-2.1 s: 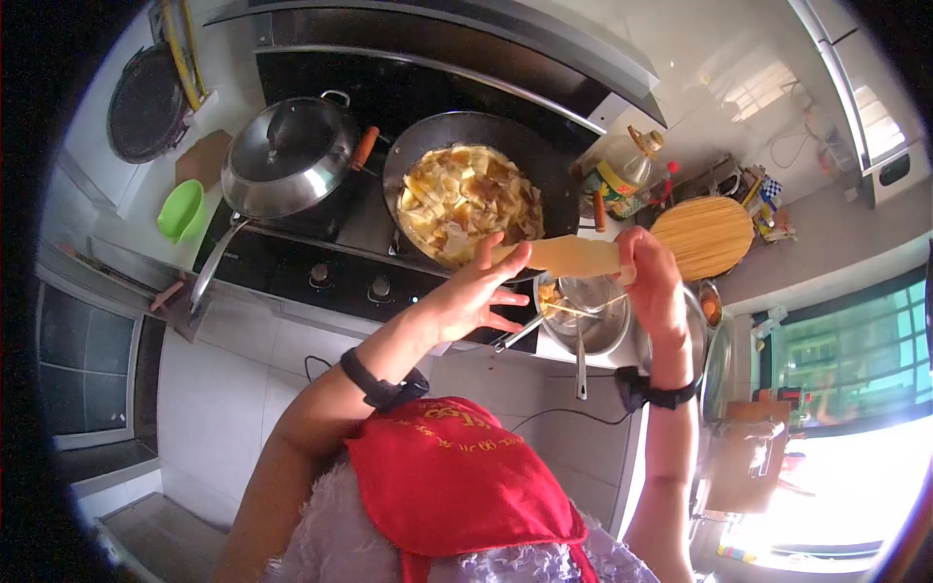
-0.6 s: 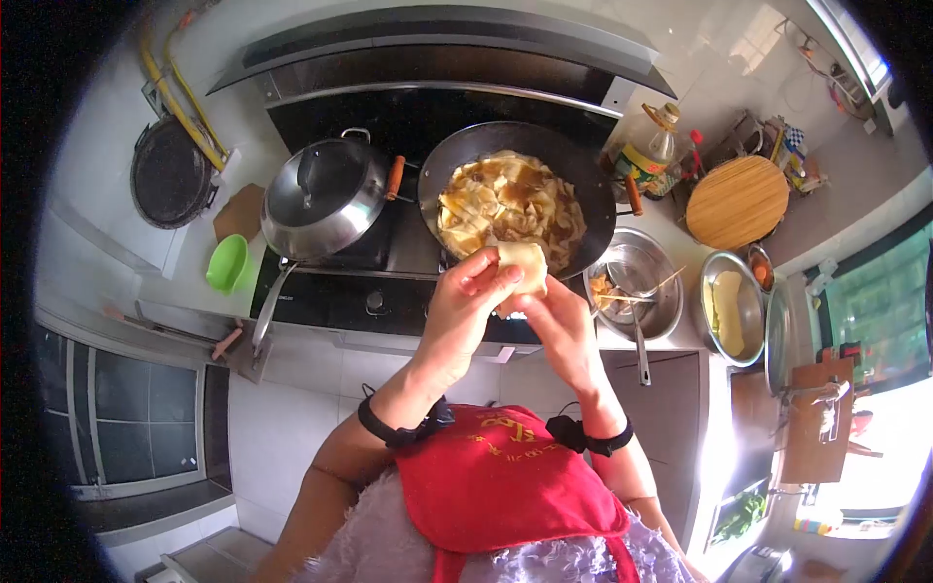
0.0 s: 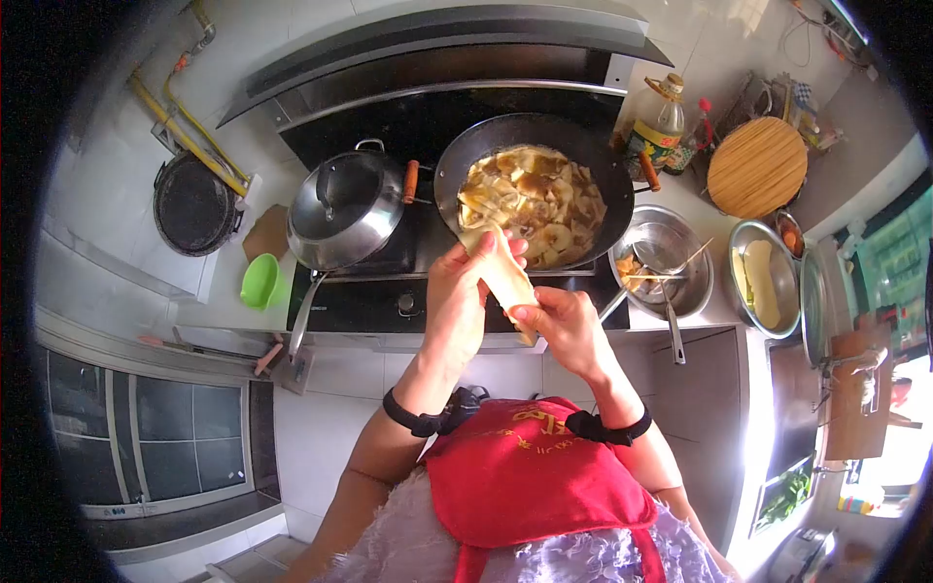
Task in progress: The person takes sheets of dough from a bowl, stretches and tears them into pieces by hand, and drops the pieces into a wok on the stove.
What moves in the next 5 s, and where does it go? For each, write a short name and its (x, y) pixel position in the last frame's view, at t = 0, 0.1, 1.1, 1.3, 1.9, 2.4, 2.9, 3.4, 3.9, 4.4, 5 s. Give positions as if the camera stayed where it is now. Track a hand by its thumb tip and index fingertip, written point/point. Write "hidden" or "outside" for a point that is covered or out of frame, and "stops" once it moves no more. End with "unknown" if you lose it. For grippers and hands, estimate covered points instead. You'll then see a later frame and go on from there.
pale dough sheet: (504, 277) (505, 276) (530, 272) (539, 283) (541, 277) (570, 299) (540, 283) (565, 295) (570, 268) (564, 256) (573, 156)
left hand: (489, 236)/(506, 236) (486, 232)/(502, 231) (528, 233)/(533, 230) (542, 237)/(546, 239) (519, 200)/(540, 221) (507, 247)/(567, 273) (535, 242)/(545, 243) (568, 265)/(583, 268) (584, 268)/(596, 249) (568, 195)/(583, 218) (580, 111)/(589, 117)
right hand: (517, 308)/(522, 313) (519, 309)/(525, 317) (542, 303)/(533, 312) (547, 304)/(528, 308) (562, 315)/(544, 322) (584, 272)/(556, 275) (553, 303)/(538, 311) (565, 293)/(550, 300) (573, 292)/(559, 301) (573, 299)/(555, 305) (593, 201)/(575, 216)

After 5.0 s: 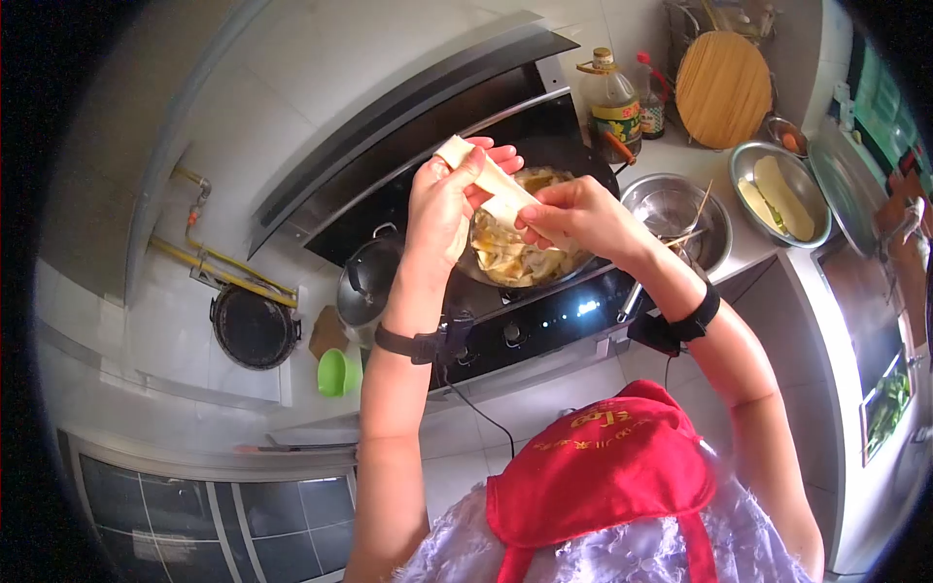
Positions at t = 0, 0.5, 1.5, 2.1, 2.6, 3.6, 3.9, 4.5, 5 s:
pale dough sheet: (493, 182) (473, 180) (486, 197) (498, 212) (479, 188) (515, 180) (512, 172) hidden hidden
left hand: (478, 146)/(493, 144) (473, 149)/(483, 146) (479, 158)/(494, 186) (503, 214)/(502, 230) (480, 176)/(481, 190) (469, 150)/(475, 157) (497, 148)/(505, 154) (503, 164)/(498, 145) (512, 282)/(521, 271)
right hand: (523, 209)/(522, 227) (555, 208)/(541, 210) (543, 193)/(540, 191) (484, 185)/(476, 201) (489, 185)/(503, 196) (524, 178)/(511, 164) (570, 179)/(565, 174) (653, 257)/(647, 257) (796, 235)/(794, 239)

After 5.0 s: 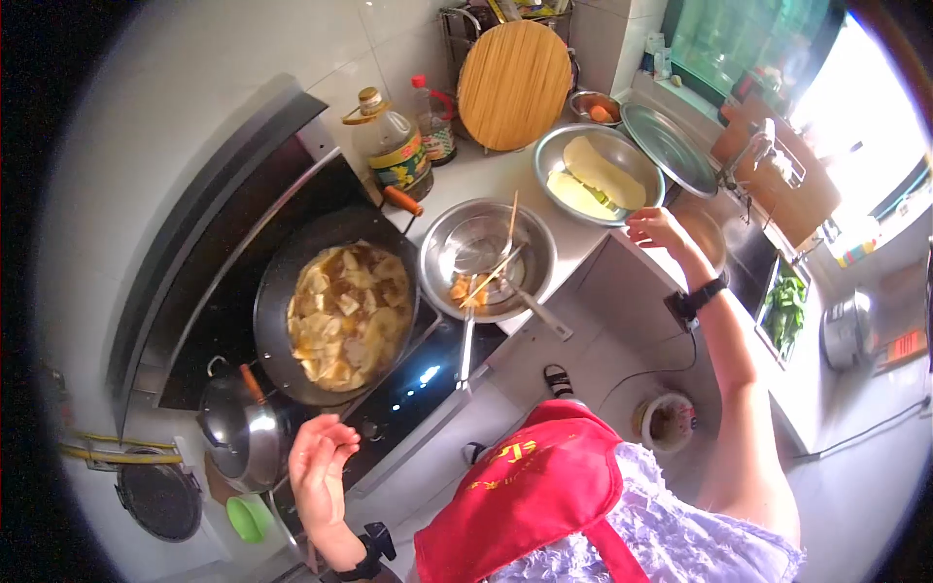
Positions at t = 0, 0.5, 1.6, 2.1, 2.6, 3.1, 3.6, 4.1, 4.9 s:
pale yellow dough sheet: (602, 171) (600, 169) (617, 177) (628, 139) (577, 183) (574, 153) (584, 123) (458, 153) (317, 368)
left hand: (326, 439)/(331, 418) (396, 363)/(395, 355) (434, 309)/(433, 302) (469, 274)/(470, 271) (469, 296)/(471, 294) (476, 289)/(480, 286) (515, 264)/(520, 261) (425, 261)/(457, 247) (228, 371)/(242, 352)
right hand: (628, 221)/(626, 224) (600, 148)/(596, 147) (610, 144)/(609, 141) (624, 100)/(623, 97) (608, 198)/(601, 205) (591, 124)/(578, 126) (594, 80)/(582, 76) (495, 40)/(467, 41) (392, 344)/(373, 335)

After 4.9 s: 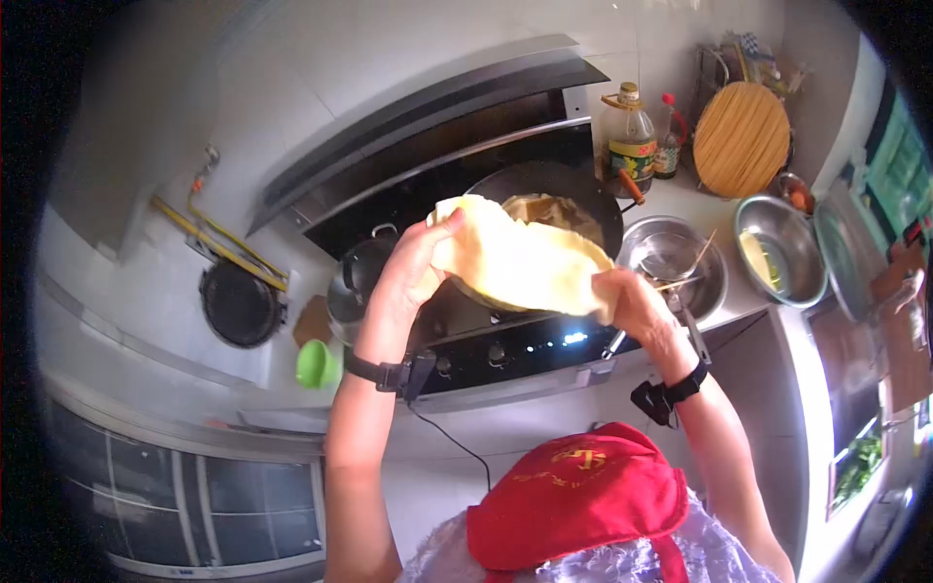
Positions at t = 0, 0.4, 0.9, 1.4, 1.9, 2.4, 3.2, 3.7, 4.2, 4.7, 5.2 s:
pale yellow dough sheet: (520, 262) (520, 246) (493, 231) (431, 178) (360, 189) (412, 241) (390, 242) (438, 257) (437, 256) (429, 221) (483, 276)
left hand: (459, 213)/(474, 210) (451, 187)/(459, 188) (389, 165)/(400, 169) (323, 102)/(333, 104) (306, 108)/(321, 111) (430, 142)/(440, 153) (410, 153)/(409, 146) (467, 176)/(452, 169) (460, 137)/(490, 157) (423, 121)/(416, 114) (495, 170)/(497, 172)
right hand: (596, 276)/(581, 264) (593, 264)/(580, 260) (617, 258)/(606, 249) (633, 261)/(623, 246) (598, 205)/(591, 207) (468, 135)/(476, 130) (513, 174)/(515, 176) (480, 195)/(482, 194) (489, 158)/(486, 155) (525, 177)/(536, 182) (492, 182)/(508, 177)

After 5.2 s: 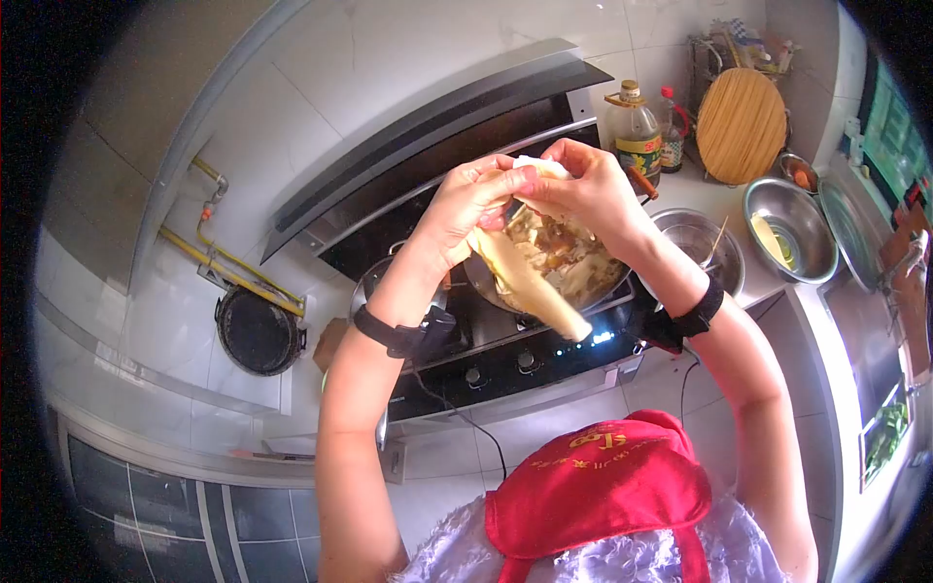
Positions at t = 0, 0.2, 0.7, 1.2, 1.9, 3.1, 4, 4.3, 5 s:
pale yellow dough sheet: (522, 277) (522, 262) (491, 270) (439, 278) (413, 299) (518, 278) (568, 267) (574, 278) (540, 333)
left hand: (526, 171)/(527, 174) (522, 167)/(521, 167) (505, 168)/(504, 162) (437, 172)/(445, 163) (404, 192)/(414, 182) (536, 133)/(545, 154) (571, 173)/(580, 189) (596, 222)/(592, 222) (530, 313)/(534, 299)
right hand: (524, 183)/(538, 178) (533, 187)/(543, 187) (545, 168)/(549, 178) (560, 210)/(565, 209) (544, 222)/(548, 219) (512, 254)/(508, 244) (566, 296)/(579, 245) (570, 300)/(570, 279) (576, 309)/(564, 326)

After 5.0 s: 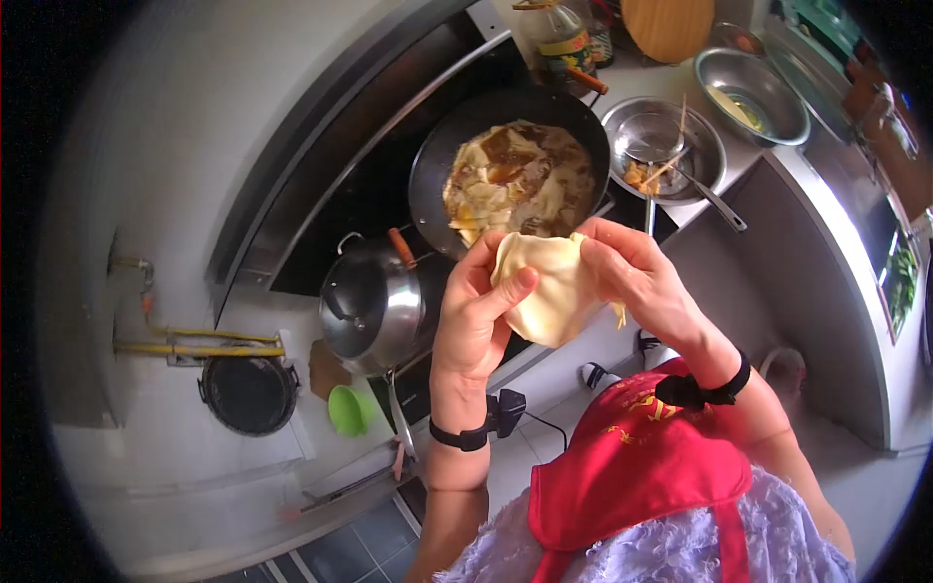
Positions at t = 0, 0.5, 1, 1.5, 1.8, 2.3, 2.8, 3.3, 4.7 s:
pale yellow dough sheet: (551, 287) (601, 317) (621, 300) (596, 300) (595, 301) (616, 336) (588, 347) (424, 414) (549, 362)
left hand: (531, 267)/(527, 246) (534, 272)/(528, 277) (543, 256)/(579, 243) (599, 306)/(590, 285) (600, 311)/(588, 291) (606, 338)/(607, 330) (490, 344)/(520, 365) (372, 414)/(381, 395) (495, 346)/(508, 321)
right hand: (587, 242)/(577, 267) (624, 321)/(620, 296) (640, 285)/(616, 278) (605, 317)/(595, 287) (606, 318)/(595, 278) (626, 302)/(620, 290) (678, 259)/(661, 268) (752, 164)/(738, 167) (591, 385)/(596, 382)

